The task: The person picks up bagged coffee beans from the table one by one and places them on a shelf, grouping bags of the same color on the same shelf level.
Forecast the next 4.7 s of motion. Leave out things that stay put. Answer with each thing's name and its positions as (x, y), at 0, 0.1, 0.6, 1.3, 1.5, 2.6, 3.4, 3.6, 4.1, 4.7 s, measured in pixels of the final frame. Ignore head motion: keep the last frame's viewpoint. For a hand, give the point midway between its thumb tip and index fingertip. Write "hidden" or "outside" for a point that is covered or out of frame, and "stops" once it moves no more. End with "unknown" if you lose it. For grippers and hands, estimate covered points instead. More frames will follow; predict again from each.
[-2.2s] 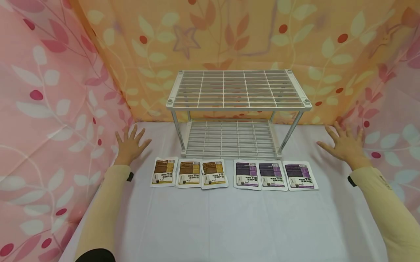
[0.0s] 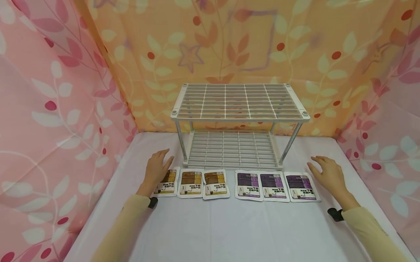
left hand: (169, 154) (172, 155) (184, 160) (204, 167) (209, 169) (234, 180) (240, 184) (241, 184) (242, 183) (239, 181)
right hand: (311, 162) (309, 163) (301, 167) (284, 171) (281, 172) (264, 179) (259, 183) stops

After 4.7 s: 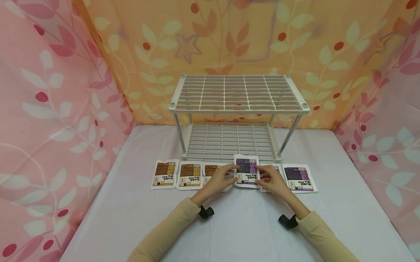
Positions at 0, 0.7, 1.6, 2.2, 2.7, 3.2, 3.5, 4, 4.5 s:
purple coffee bag: (247, 171) (245, 160) (238, 151) (231, 146) (224, 140) (217, 132) (212, 128) (205, 117) (199, 110)
left hand: (238, 173) (236, 167) (230, 161) (221, 157) (215, 153) (207, 147) (202, 142) (195, 133) (188, 124)
right hand: (256, 175) (254, 168) (247, 162) (240, 158) (234, 153) (228, 147) (224, 142) (217, 133) (210, 124)

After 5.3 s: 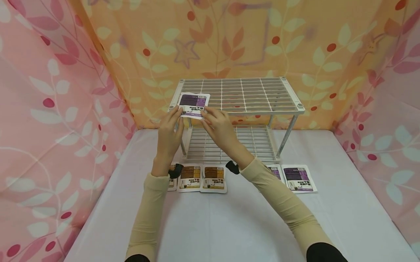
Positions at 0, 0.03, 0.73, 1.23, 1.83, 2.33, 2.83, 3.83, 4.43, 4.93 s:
left hand: (180, 113) (180, 112) (180, 109) (181, 108) (189, 114) (200, 124) (210, 134) (228, 149) (234, 157) (244, 164)
right hand: (199, 116) (199, 116) (198, 111) (199, 109) (206, 113) (214, 120) (228, 127) (247, 140) (261, 143) (270, 148)

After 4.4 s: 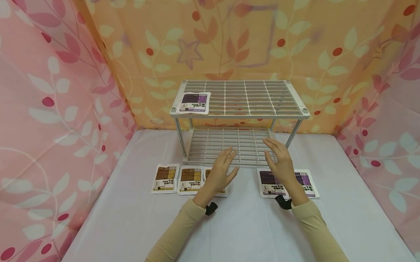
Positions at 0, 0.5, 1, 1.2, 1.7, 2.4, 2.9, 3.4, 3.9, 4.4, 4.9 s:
purple coffee bag: (271, 183) (271, 183) (271, 183) (271, 183) (271, 183) (272, 183) (269, 182) (264, 176) (256, 169) (249, 165) (245, 158)
left hand: (237, 160) (247, 168) (254, 177) (256, 177) (260, 181) (263, 183) (262, 183) (256, 178) (248, 173) (239, 168) (232, 162)
right hand: (264, 146) (273, 152) (279, 160) (280, 162) (282, 171) (279, 177) (276, 179) (271, 172) (264, 169) (254, 167) (248, 164)

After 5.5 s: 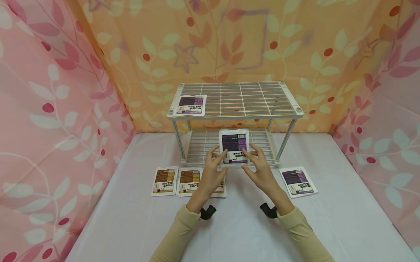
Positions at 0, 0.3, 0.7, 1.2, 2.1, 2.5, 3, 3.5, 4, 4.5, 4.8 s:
purple coffee bag: (234, 147) (234, 144) (234, 140) (234, 130) (234, 113) (233, 108) (234, 106) stops
left hand: (227, 159) (226, 156) (225, 152) (225, 146) (225, 129) (226, 122) (225, 117) (225, 115) (228, 115) (235, 119) (239, 125)
right hand: (242, 159) (241, 156) (242, 153) (243, 146) (242, 128) (243, 121) (241, 115) (241, 112) (238, 112) (246, 115) (254, 117)

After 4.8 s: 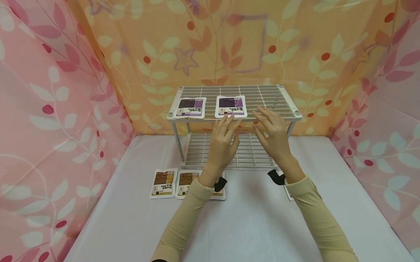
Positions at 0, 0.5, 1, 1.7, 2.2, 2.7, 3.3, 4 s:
purple coffee bag: (291, 191) (291, 191) (291, 191) (291, 191) (291, 191) (291, 191) (293, 181) (293, 180)
left hand: (238, 127) (247, 140) (258, 152) (272, 168) (280, 180) (285, 188) (289, 192) (290, 189)
right hand: (253, 119) (268, 127) (287, 135) (296, 150) (299, 163) (303, 171) (303, 179) (307, 182)

